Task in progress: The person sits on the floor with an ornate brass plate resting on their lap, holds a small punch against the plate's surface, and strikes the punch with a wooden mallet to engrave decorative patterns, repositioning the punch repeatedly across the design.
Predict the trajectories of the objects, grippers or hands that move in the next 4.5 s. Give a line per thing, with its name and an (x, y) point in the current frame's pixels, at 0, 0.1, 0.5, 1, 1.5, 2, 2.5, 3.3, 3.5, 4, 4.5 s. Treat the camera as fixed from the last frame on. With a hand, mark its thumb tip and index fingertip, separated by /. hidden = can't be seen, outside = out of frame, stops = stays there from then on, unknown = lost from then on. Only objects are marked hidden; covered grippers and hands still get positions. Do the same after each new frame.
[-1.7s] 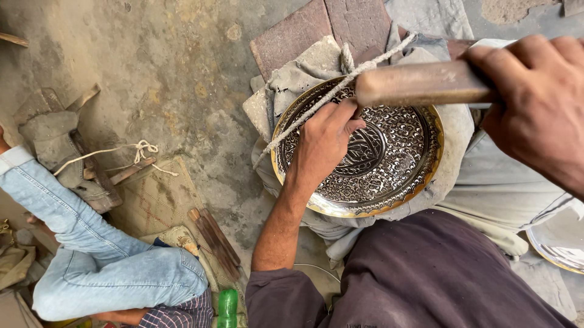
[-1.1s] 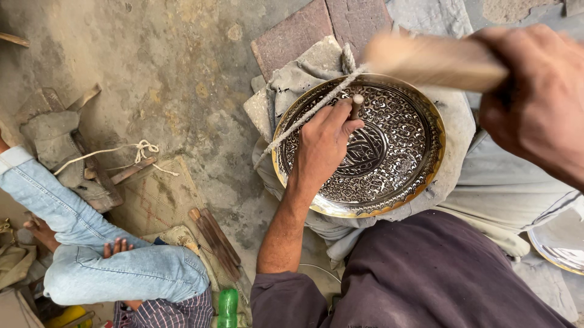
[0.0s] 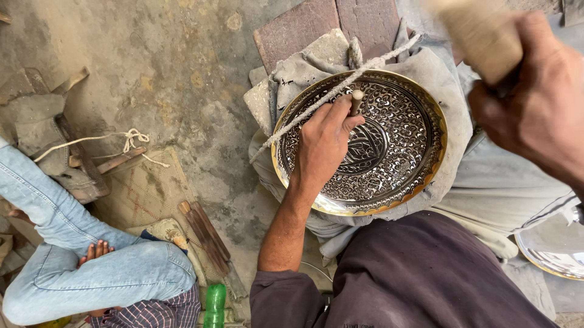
wooden mallet stick: (488, 46) (450, 74) (464, 51) (449, 59) (447, 60) (430, 60) (426, 52) (420, 54) (455, 19) (415, 28) (408, 45)
small engraving punch: (355, 104) (355, 109) (353, 102) (351, 104) (350, 108) (348, 109) (346, 106) (344, 110) stops
left hand: (359, 116)/(352, 98) (363, 118)/(356, 100) (361, 117)/(351, 96) (361, 116)/(350, 98) (361, 116)/(348, 99) (359, 116)/(346, 98) (357, 115)/(343, 99) (357, 115)/(340, 103) stops
right hand: (485, 83)/(495, 41) (492, 80)/(475, 40) (493, 68)/(475, 38) (493, 64)/(468, 30) (490, 63)/(468, 29) (477, 61)/(457, 27) (483, 53)/(461, 27) (482, 53)/(450, 25) (472, 52)/(457, 15) (466, 31)/(449, 11) (468, 35)/(435, 21)

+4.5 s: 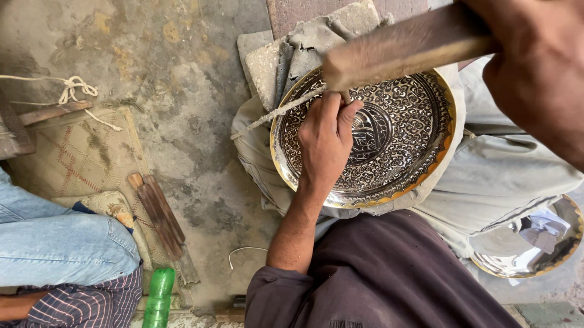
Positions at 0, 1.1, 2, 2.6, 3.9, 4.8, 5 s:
wooden mallet stick: (436, 38) (428, 36) (423, 28) (455, 9) (404, 49) (377, 36) (387, 46)
small engraving punch: (346, 97) (344, 101) (339, 99) (339, 100) hidden (328, 106) (330, 107)
left hand: (360, 105)/(345, 93) (358, 104)/(346, 91) (354, 104)/(341, 105) (354, 104)/(343, 107) (350, 108)/(339, 99) (348, 109)/(338, 114) (349, 108)/(338, 113)
right hand: (496, 39)/(472, 17) (485, 31)/(470, 21) (486, 31)/(486, 17) (465, 29)/(454, 1) (459, 23)/(433, 8) (442, 23)/(428, 7) (437, 19)/(428, 8)

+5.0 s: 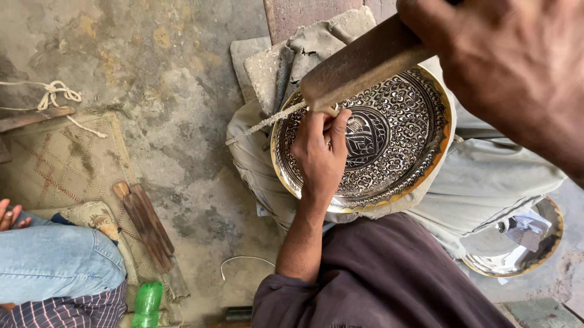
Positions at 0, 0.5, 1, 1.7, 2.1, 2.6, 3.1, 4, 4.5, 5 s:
wooden mallet stick: (388, 50) (373, 44) (369, 45) (367, 57) (367, 49) (375, 60) (378, 60) (364, 67) (355, 73) (425, 75)
small engraving punch: (328, 111) (326, 111) (324, 113) (323, 115) (324, 115) (325, 120) (312, 120) (318, 120) (314, 121) (330, 122)
left hand: (347, 112)/(336, 118) (347, 114)/(335, 117) (342, 114)/(332, 121) (341, 116)/(332, 118) (344, 116)/(333, 126) (340, 118)/(330, 116) (333, 117)/(322, 121) (335, 119)/(327, 124) (333, 120)/(324, 122) (350, 122)/(338, 119)
right hand: (437, 24)/(429, 13) (442, 43)/(424, 29) (426, 43)/(420, 14) (420, 39)/(405, 20) (425, 47)/(401, 16) (398, 48)/(402, 26) (376, 48)/(374, 28) (400, 56)/(410, 40) (401, 59)/(411, 50) (486, 81)/(498, 59)

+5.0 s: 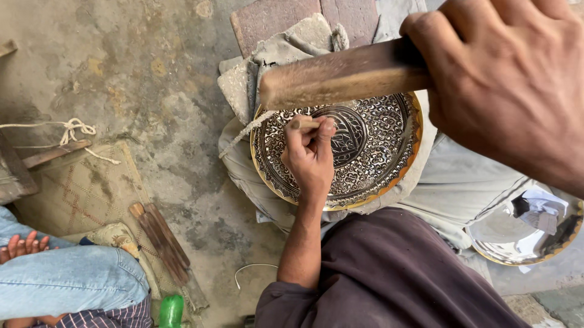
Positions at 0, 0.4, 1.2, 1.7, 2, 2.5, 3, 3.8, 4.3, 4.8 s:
wooden mallet stick: (379, 69) (354, 88) (386, 88) (497, 109) (523, 106) (514, 101) (514, 103) (350, 88) (370, 84) (368, 75)
small engraving punch: (309, 124) (310, 129) (310, 123) (288, 145) (294, 132) (265, 164) (313, 124) (325, 118) (332, 114) (323, 117)
left hand: (328, 122)/(318, 120) (327, 126)/(316, 124) (328, 123)/(322, 120) (305, 144)/(293, 138) (315, 132)/(296, 120) (279, 161)/(262, 155) (329, 121)/(319, 120) (336, 120)/(328, 121) (347, 116)/(339, 114) (340, 118)/(334, 115)
right hand: (436, 67)/(441, 45) (378, 79)/(374, 45) (436, 91)/(429, 67) (466, 145)/(488, 137) (481, 143)/(501, 146) (479, 140)/(489, 137) (478, 135)/(485, 130) (408, 89)/(387, 46) (427, 93)/(418, 60) (424, 85)/(410, 41)

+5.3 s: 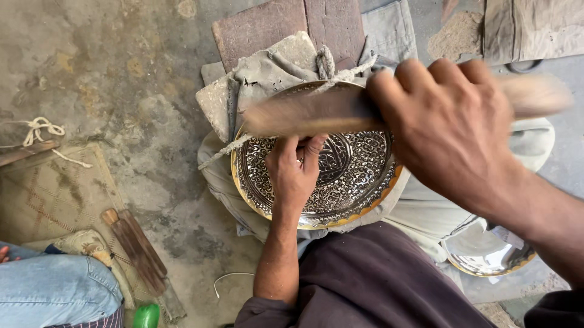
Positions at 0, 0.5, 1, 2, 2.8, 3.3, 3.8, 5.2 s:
wooden mallet stick: (365, 108) (368, 106) (360, 99) (333, 114) (353, 101) (365, 101) (375, 97) hidden
small engraving punch: (312, 133) (317, 132) (310, 135) hidden (306, 137) (313, 129) (307, 133) (237, 173)
left hand: (324, 137)/(315, 130) (333, 135)/(325, 131) (325, 138)/(318, 132) (311, 138)/(299, 135) (324, 137)/(314, 129) (329, 138)/(319, 130) (327, 134)/(316, 130) (255, 170)/(244, 164)
right hand: (384, 104)/(397, 87) (412, 103)/(425, 94) (412, 104)/(400, 67) (355, 110)/(365, 90) (386, 109)/(389, 78) (394, 112)/(406, 86) (399, 100)/(398, 80) unknown

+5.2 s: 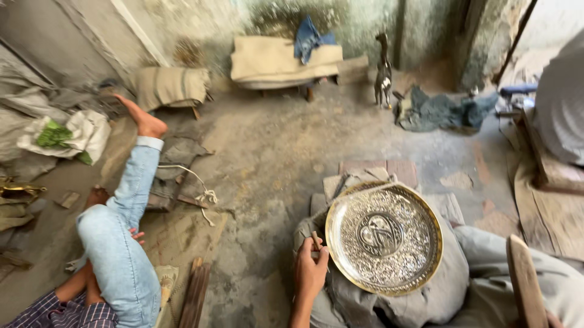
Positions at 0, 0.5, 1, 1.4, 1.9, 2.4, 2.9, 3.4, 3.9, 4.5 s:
wooden mallet stick: hidden hidden (520, 274) (530, 307) (489, 257) (475, 231) (441, 210) (434, 214) (475, 206) (446, 213)
small engraving punch: (317, 241) (330, 246) (332, 265) (321, 262) (378, 219) (390, 227) (383, 225) (381, 222) (391, 225) (380, 223)
left hand: (329, 243)/(323, 238) (344, 242)/(330, 239) (345, 263)/(334, 264) (330, 265)/(323, 257) (387, 228)/(385, 215) (388, 238)/(390, 222) (384, 237)/(380, 225) (384, 234)/(379, 217) (385, 235)/(390, 221) (385, 232)/(379, 218)

